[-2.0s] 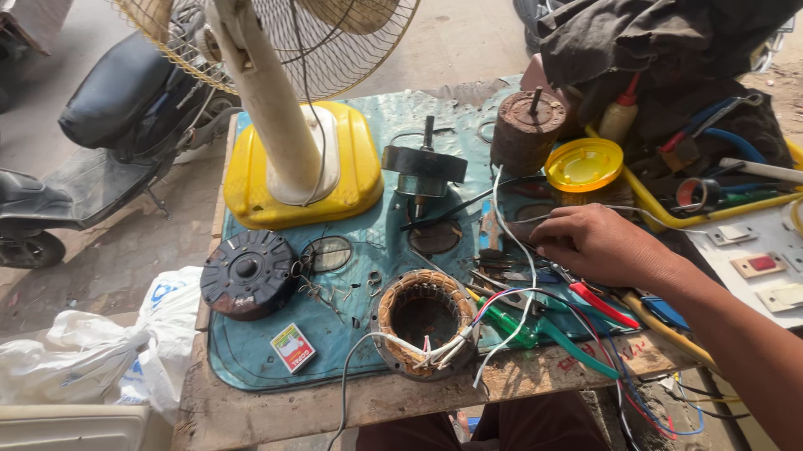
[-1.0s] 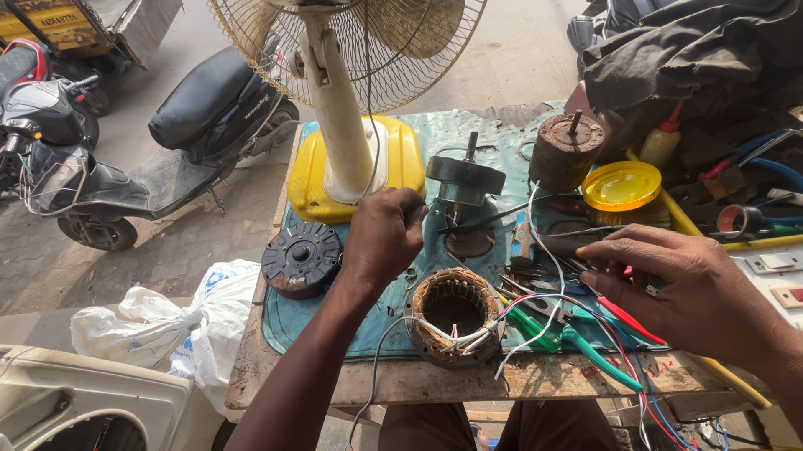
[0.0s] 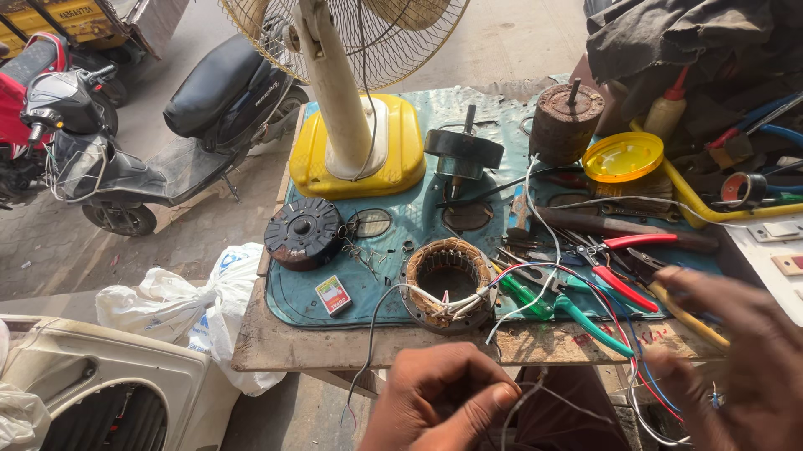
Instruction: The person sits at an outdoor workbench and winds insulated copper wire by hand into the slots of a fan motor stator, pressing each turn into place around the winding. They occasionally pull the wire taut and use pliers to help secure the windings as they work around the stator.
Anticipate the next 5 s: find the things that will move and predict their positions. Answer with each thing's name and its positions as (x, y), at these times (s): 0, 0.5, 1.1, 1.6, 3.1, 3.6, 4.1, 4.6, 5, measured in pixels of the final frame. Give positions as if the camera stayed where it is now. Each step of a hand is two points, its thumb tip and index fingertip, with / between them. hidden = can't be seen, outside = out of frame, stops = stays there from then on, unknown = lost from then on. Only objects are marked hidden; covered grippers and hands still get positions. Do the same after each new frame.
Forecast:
thin binding thread: (540, 386) hidden hidden hidden (427, 280) stops
left hand: (505, 397)/(502, 399) (508, 440)/(491, 442) (443, 334)/(423, 298) (429, 326)/(437, 307) (404, 309)/(418, 293) (403, 310)/(423, 298) (412, 310)/(420, 301) (403, 310)/(417, 302) (403, 309)/(416, 303)
right hand: (630, 377)/(649, 300) (518, 430)/(508, 417) (463, 320)/(449, 294) (467, 322)/(436, 293) (439, 308)/(438, 299) stops

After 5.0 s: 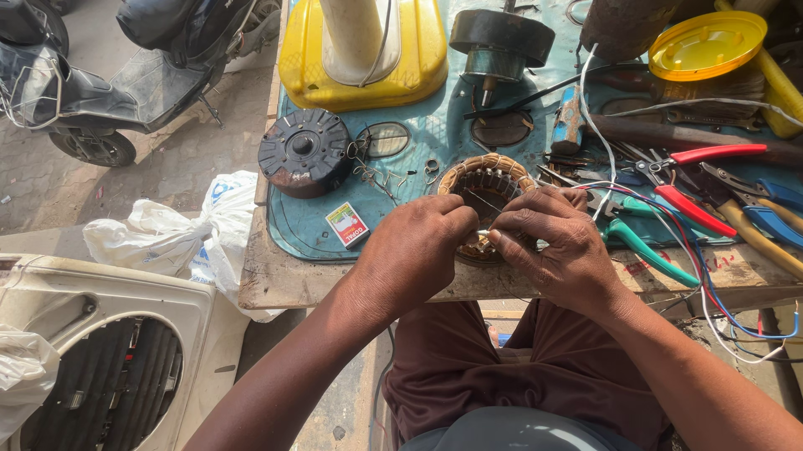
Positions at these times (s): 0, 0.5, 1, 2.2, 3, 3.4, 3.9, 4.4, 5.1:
left hand: (446, 241)/(463, 233) (459, 248)/(461, 233) (452, 252)/(455, 234) (462, 253)/(471, 239) (466, 245)/(460, 246) (472, 246)/(475, 239) (466, 245)/(463, 238) (474, 253)/(490, 232) (471, 253)/(494, 229)
right hand: (494, 244)/(497, 230) (495, 246)/(495, 230) (506, 248)/(497, 234) (502, 244)/(497, 231) (505, 248)/(500, 234) (508, 246)/(500, 235) (513, 248)/(501, 232) (508, 246)/(502, 231) (505, 261)/(498, 229)

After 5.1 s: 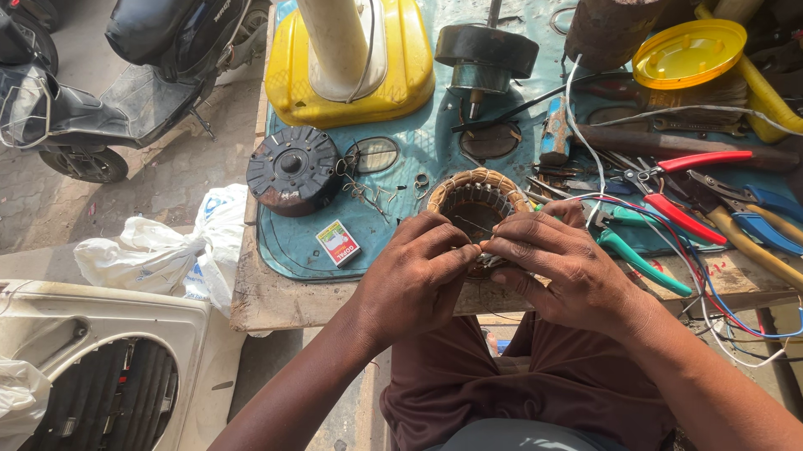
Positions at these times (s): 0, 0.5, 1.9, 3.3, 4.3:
thin binding thread: (473, 225) (473, 241) (548, 342) (533, 329) (519, 312)
copper-wound fan stator with lead wires: (478, 218) (471, 210) (484, 264) (494, 258) (489, 255)
left hand: (461, 274)/(483, 250) (466, 273)/(473, 247) (488, 294)/(472, 293) (504, 286)/(485, 279) (506, 286)/(489, 273)
right hand: (495, 282)/(487, 250) (487, 256)/(479, 244) (582, 341)/(585, 312) (545, 340)/(547, 335) (525, 311)/(532, 310)

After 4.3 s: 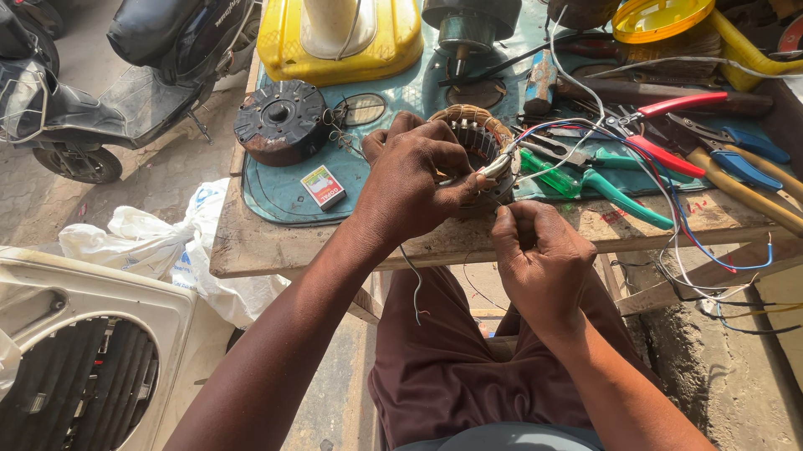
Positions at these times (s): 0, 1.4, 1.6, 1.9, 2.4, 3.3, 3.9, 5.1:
thin binding thread: (497, 210) (520, 219) (520, 219) (520, 219) (507, 210) (496, 198) (499, 199) (490, 176)
copper-wound fan stator with lead wires: (468, 157) (475, 152) (473, 152) (471, 152) (471, 150) (469, 147) (469, 145) (474, 136)
left hand: (484, 186)/(468, 179) (485, 180)/(463, 177) (486, 181)/(463, 179) (485, 181)/(462, 179) (485, 181)/(462, 177) (483, 178)/(460, 175) (484, 177)/(463, 174) (473, 151)/(471, 144)

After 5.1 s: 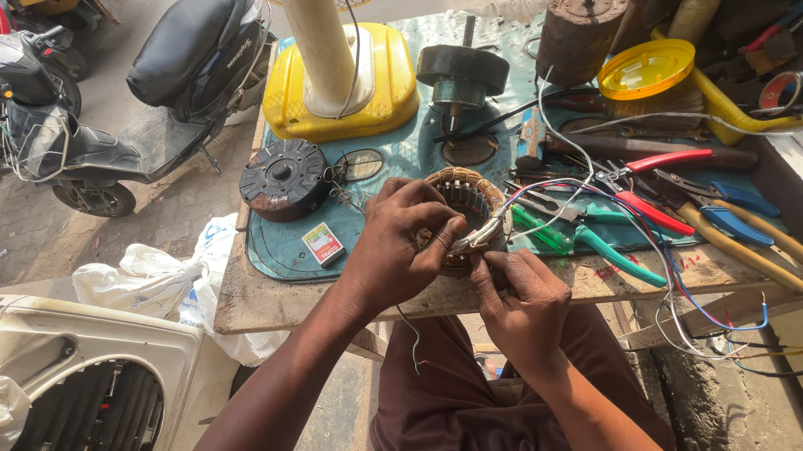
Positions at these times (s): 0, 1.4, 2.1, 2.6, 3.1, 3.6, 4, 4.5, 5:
thin binding thread: (478, 252) (476, 246) (494, 238) (499, 242) (501, 253) (498, 248) (496, 247) (503, 238) (486, 221)
copper-wound fan stator with lead wires: (460, 217) (454, 193) (453, 194) (456, 198) (455, 202) (452, 199) (452, 200) (460, 191) (456, 194)
left hand: (460, 231)/(458, 224) (420, 201)/(428, 181) (466, 216)/(464, 218) (480, 222)/(477, 222) (475, 229)/(457, 214) (480, 222)/(479, 212) (493, 268)/(491, 262) (485, 230)/(487, 223) (485, 230)/(481, 216)
right hand: (477, 261)/(483, 258) (488, 270)/(488, 257) (531, 236)/(492, 216) (498, 225)/(493, 207) (523, 244)/(487, 231) (499, 228)/(499, 216) (504, 204)/(480, 193) (509, 198)/(500, 172) (506, 214)/(482, 226)

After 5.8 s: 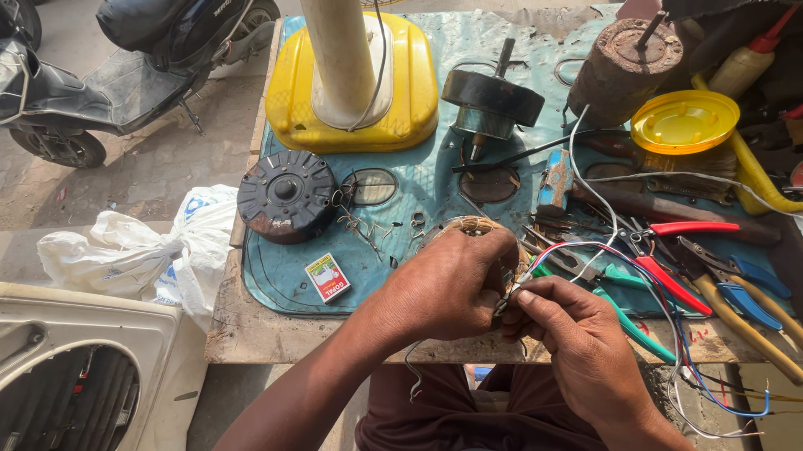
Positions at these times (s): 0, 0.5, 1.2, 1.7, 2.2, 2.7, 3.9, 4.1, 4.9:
thin binding thread: (509, 293) (513, 285) (509, 297) (516, 321) (525, 321) (530, 331) (523, 313) (521, 314) (523, 322)
copper-wound fan stator with lead wires: (477, 266) (480, 268) (480, 269) (488, 277) (499, 279) (506, 280) (510, 284) (508, 284) (505, 291)
left hand: (499, 296)/(504, 266) (504, 287)/(503, 268) (498, 292)/(502, 266) (498, 328)/(504, 303) (498, 309)/(500, 308) (482, 306)/(490, 303) (498, 313)/(490, 310) (509, 312)/(493, 306) (513, 316)/(479, 309)
right hand: (532, 301)/(513, 299) (531, 297)/(512, 294) (529, 302)/(511, 297) (537, 330)/(520, 322) (545, 335)/(533, 331) (547, 358)/(543, 354) (562, 315)/(551, 319) (547, 315)/(547, 326) (552, 321)/(550, 334)

